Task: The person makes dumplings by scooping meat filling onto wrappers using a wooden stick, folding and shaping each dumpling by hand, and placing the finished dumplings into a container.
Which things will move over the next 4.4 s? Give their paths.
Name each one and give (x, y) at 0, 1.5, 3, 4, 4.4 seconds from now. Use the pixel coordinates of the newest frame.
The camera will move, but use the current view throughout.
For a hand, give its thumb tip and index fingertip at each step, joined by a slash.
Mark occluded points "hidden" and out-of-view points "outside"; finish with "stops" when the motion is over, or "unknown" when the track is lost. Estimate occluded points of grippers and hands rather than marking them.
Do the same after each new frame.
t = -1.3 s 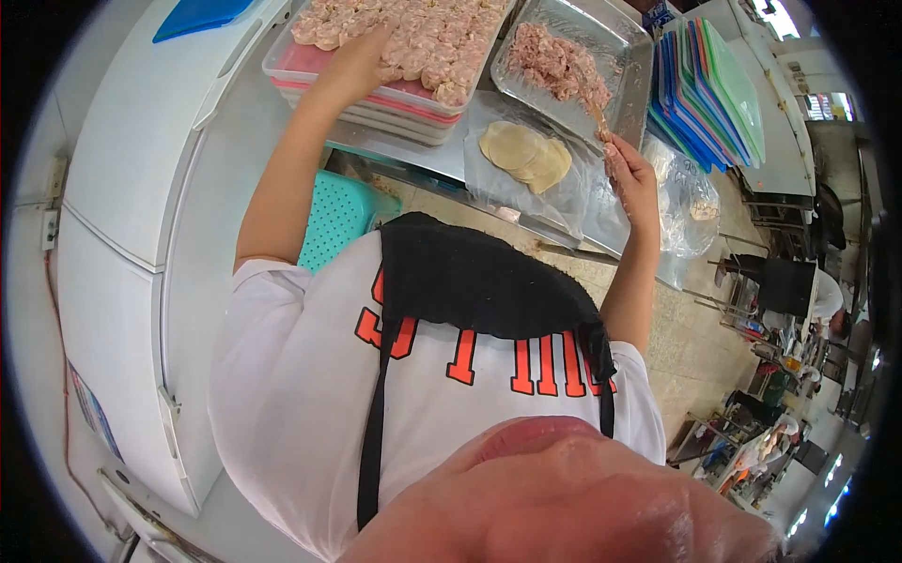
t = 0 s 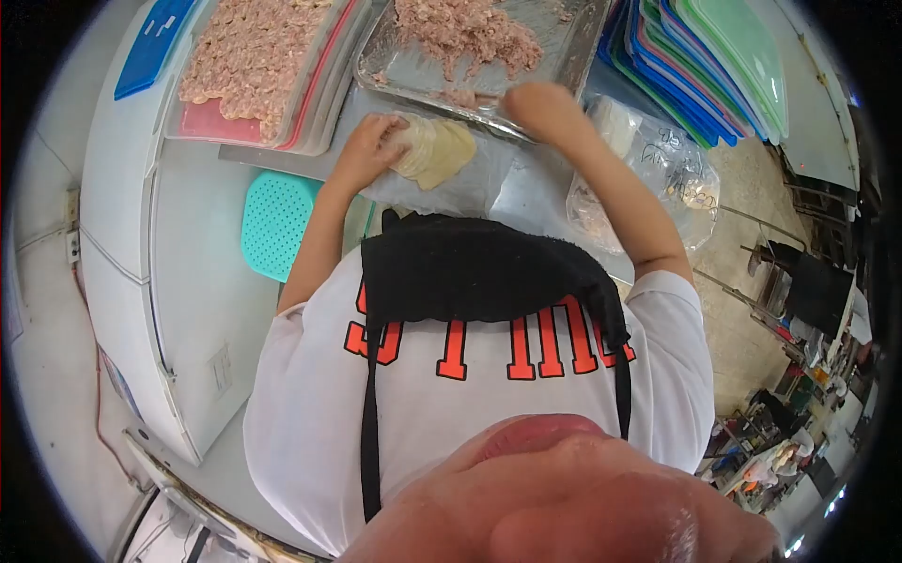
wooden stick: (486, 97) (471, 71) (528, 69) (556, 55) (545, 37)
round dumpling wrapper: (410, 144) (385, 40) (424, 41) (421, 29) (444, 35)
left hand: (402, 139)/(403, 121) (338, 12)/(404, 6) (450, 60)/(437, 26) outside/(448, 9) (474, 54)/(468, 9)
right hand: (516, 101)/(527, 104) (493, 90)/(496, 80) (551, 76)/(551, 63) (577, 68)/(573, 61) (583, 61)/(571, 48)

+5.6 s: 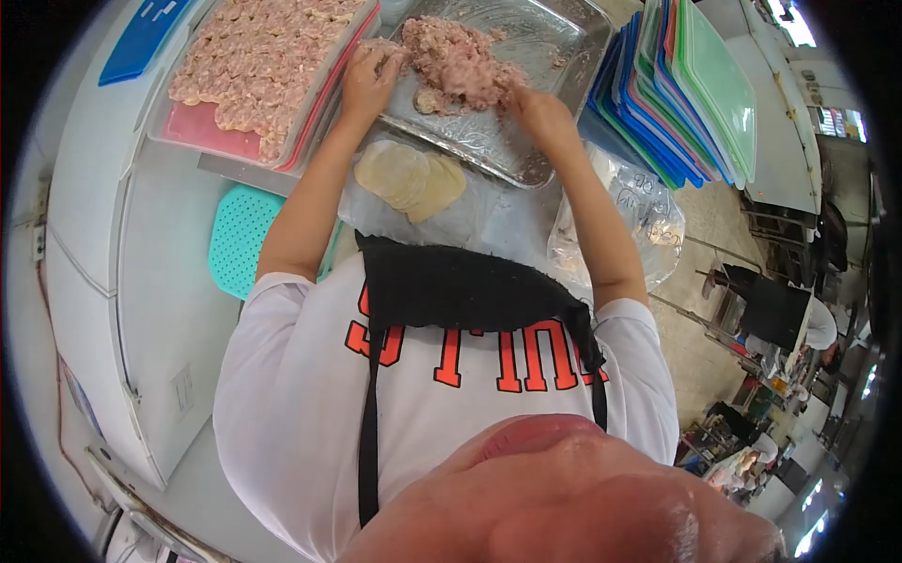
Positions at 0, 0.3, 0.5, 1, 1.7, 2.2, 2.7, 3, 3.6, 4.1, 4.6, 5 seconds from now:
wooden stick: (505, 90) (474, 115) (507, 37) (451, 55) (471, 69) (480, 39) (526, 83) (514, 103) (519, 61) (554, 95) (535, 61) (524, 69)
pile of minced meat filling: (459, 63) (456, 70) (452, 67) (443, 75) (442, 87) (450, 88) (447, 95) (435, 98) (443, 101) stops
right hand: (517, 100)/(524, 101) (501, 119)/(506, 116) (528, 43)/(534, 43) (468, 53)/(479, 51) (493, 77)/(498, 76) (511, 45)/(517, 46) (549, 93)/(556, 96) (535, 100)/(555, 106) (553, 70)/(561, 75) (572, 98)/(576, 102) (553, 83)/(560, 88) (548, 122)/(551, 119)

